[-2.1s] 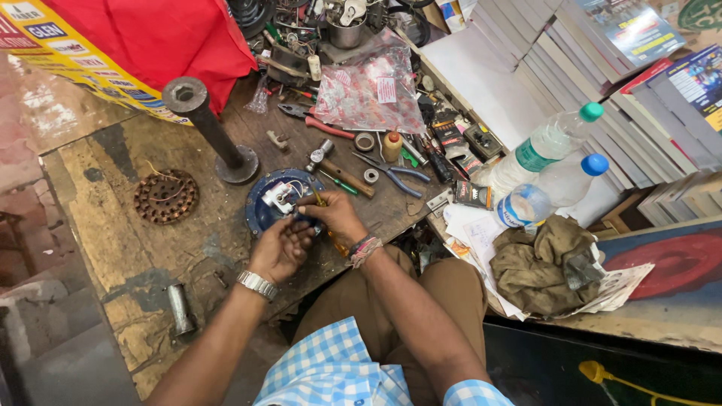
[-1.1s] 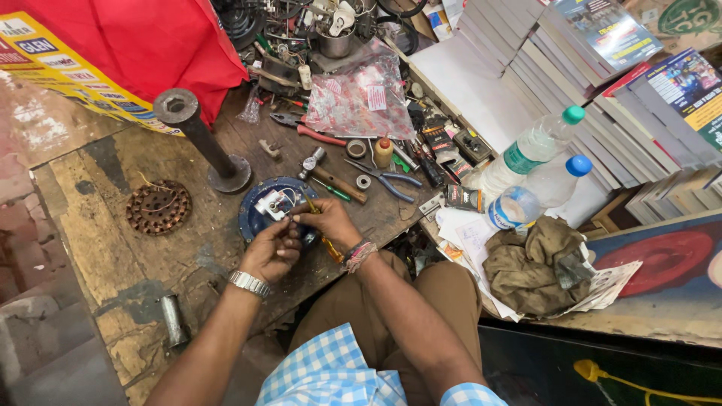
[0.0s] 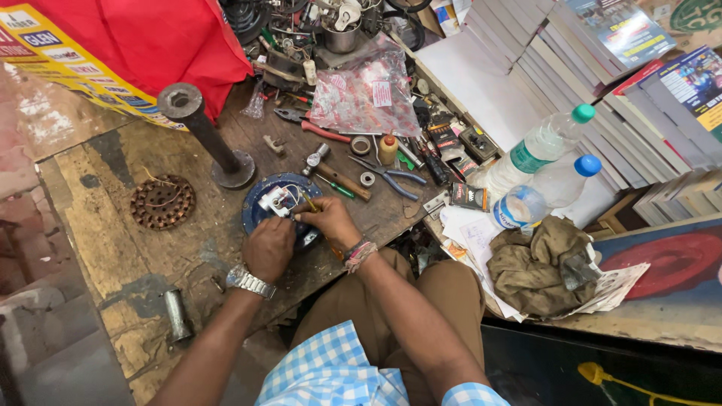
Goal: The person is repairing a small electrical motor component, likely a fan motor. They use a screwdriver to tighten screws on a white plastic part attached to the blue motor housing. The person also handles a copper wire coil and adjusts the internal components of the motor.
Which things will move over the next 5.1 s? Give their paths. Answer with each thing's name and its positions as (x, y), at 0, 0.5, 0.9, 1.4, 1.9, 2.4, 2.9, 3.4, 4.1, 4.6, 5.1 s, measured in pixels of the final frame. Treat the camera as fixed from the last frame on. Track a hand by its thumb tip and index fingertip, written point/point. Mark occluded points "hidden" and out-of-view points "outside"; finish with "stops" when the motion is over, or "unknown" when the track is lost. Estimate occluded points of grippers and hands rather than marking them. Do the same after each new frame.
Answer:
yellow-handled screwdriver: (326, 228) (326, 228) (329, 229) (319, 206) (312, 209) (308, 212) (314, 206) (336, 227) (319, 231) (314, 230) (313, 227)
left hand: (290, 225)/(289, 228) (290, 225)/(287, 227) (292, 227)/(277, 217) (284, 221)/(271, 190) (280, 224)/(272, 185) (278, 225)/(269, 187) (279, 225)/(297, 193) stops
right hand: (297, 217)/(294, 210) (299, 217)/(294, 211) (303, 211)/(301, 204) (298, 204)/(299, 197) (296, 209)/(295, 202) (290, 214)/(291, 206) (291, 208)/(309, 187) (322, 208)/(330, 194) (308, 238)/(309, 219) (309, 232)/(310, 221) (310, 230)/(310, 221)

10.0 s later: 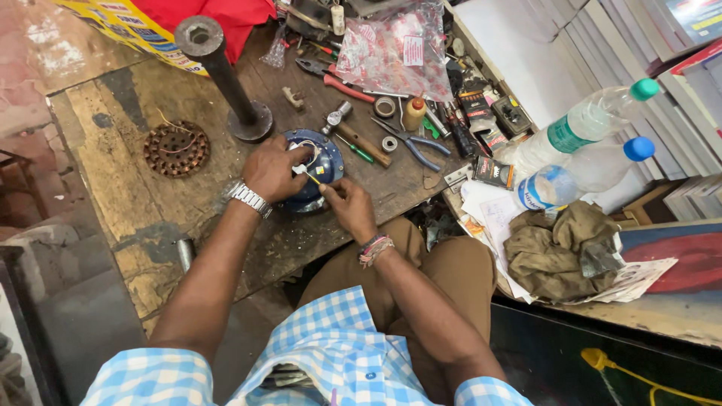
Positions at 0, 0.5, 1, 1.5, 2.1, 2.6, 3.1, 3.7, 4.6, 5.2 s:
yellow-handled screwdriver: (325, 188) (325, 187) (325, 184) (329, 190) (349, 187) (335, 181) (325, 172) (331, 170) stops
left hand: (304, 177)/(310, 153) (304, 176)/(311, 152) (304, 174)/(311, 151) (304, 172)/(311, 149) (292, 174)/(303, 131) (294, 177)/(302, 132) (298, 179)/(301, 138) (294, 180)/(300, 138) (299, 181)/(303, 139) (302, 175)/(298, 167)
right hand: (322, 187)/(327, 192) (326, 183)/(327, 187) (323, 187)/(325, 182) (328, 177)/(318, 186) (332, 171)/(331, 168) (314, 174)/(309, 169) (308, 178)/(310, 170) (315, 171)/(319, 166) stops

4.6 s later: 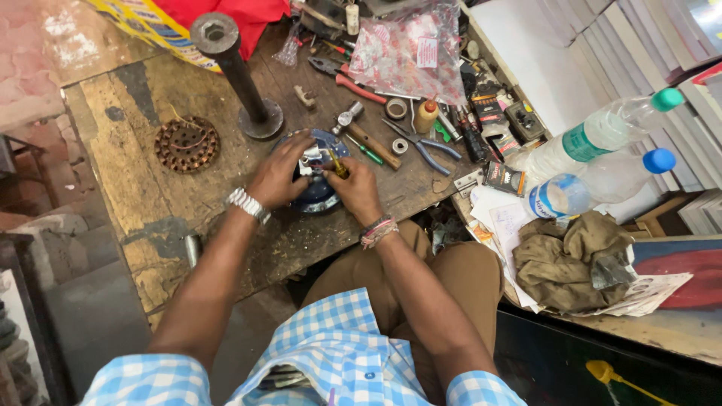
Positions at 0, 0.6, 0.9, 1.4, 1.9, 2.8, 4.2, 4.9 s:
yellow-handled screwdriver: (340, 168) (339, 170) (338, 170) (337, 172) (344, 170) (330, 171) (317, 167) (326, 169)
left hand: (307, 180)/(313, 138) (310, 175)/(306, 166) (310, 175)/(306, 167) (317, 169)/(309, 164) (314, 166)/(315, 159) (305, 185)/(293, 136) (301, 183)/(300, 143) (303, 181)/(301, 144)

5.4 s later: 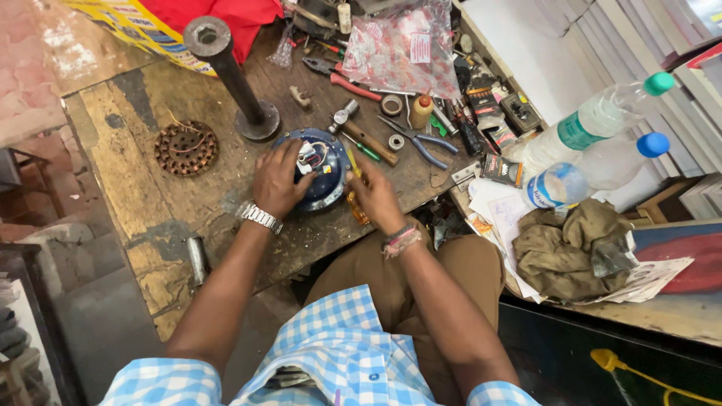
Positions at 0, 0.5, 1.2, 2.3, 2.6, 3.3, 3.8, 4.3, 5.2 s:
yellow-handled screwdriver: (357, 186) (332, 174) (334, 174) (335, 177) (334, 176) (331, 178) (315, 180) (316, 181) (331, 160)
left hand: (315, 174)/(300, 138) (309, 158)/(293, 133) (310, 159)/(293, 135) (308, 158)/(293, 136) (309, 159)/(293, 137) (309, 160)/(294, 134) (301, 170)/(288, 146) (302, 169)/(287, 146) (310, 179)/(303, 144)
right hand: (349, 179)/(355, 155) (326, 179)/(330, 169) (328, 179)/(330, 170) (322, 175)/(337, 166) (320, 176)/(338, 166) (316, 180)/(336, 168) (314, 177)/(311, 185) (311, 176)/(310, 177) (326, 165)/(327, 155)

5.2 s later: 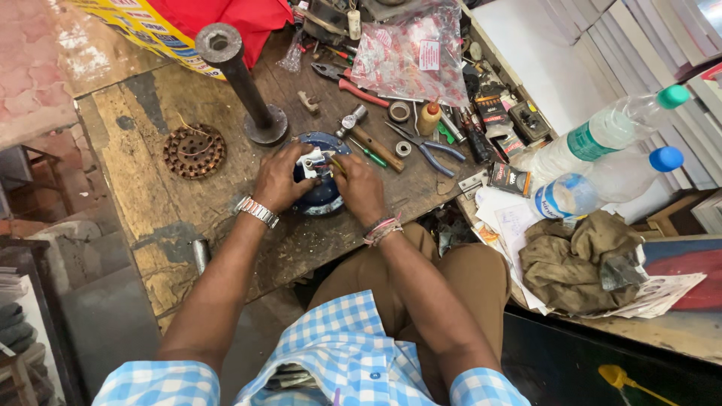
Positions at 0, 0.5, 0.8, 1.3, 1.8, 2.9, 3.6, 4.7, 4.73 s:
yellow-handled screwdriver: (337, 165) (344, 169) (344, 168) (343, 168) (363, 194) (338, 177) stops
left hand: (316, 183)/(310, 148) (318, 176)/(320, 158) (317, 171)/(321, 161) (318, 168)/(312, 163) (311, 181)/(301, 146) (310, 162)/(292, 130) (313, 162)/(293, 131) stops
right hand: (332, 169)/(334, 160) (330, 170)/(333, 163) (330, 169)/(333, 163) (330, 168)/(332, 164) (352, 182)/(365, 153) (338, 179)/(339, 175) (341, 180)/(342, 177) (350, 169)/(349, 164) (351, 167)/(351, 161)

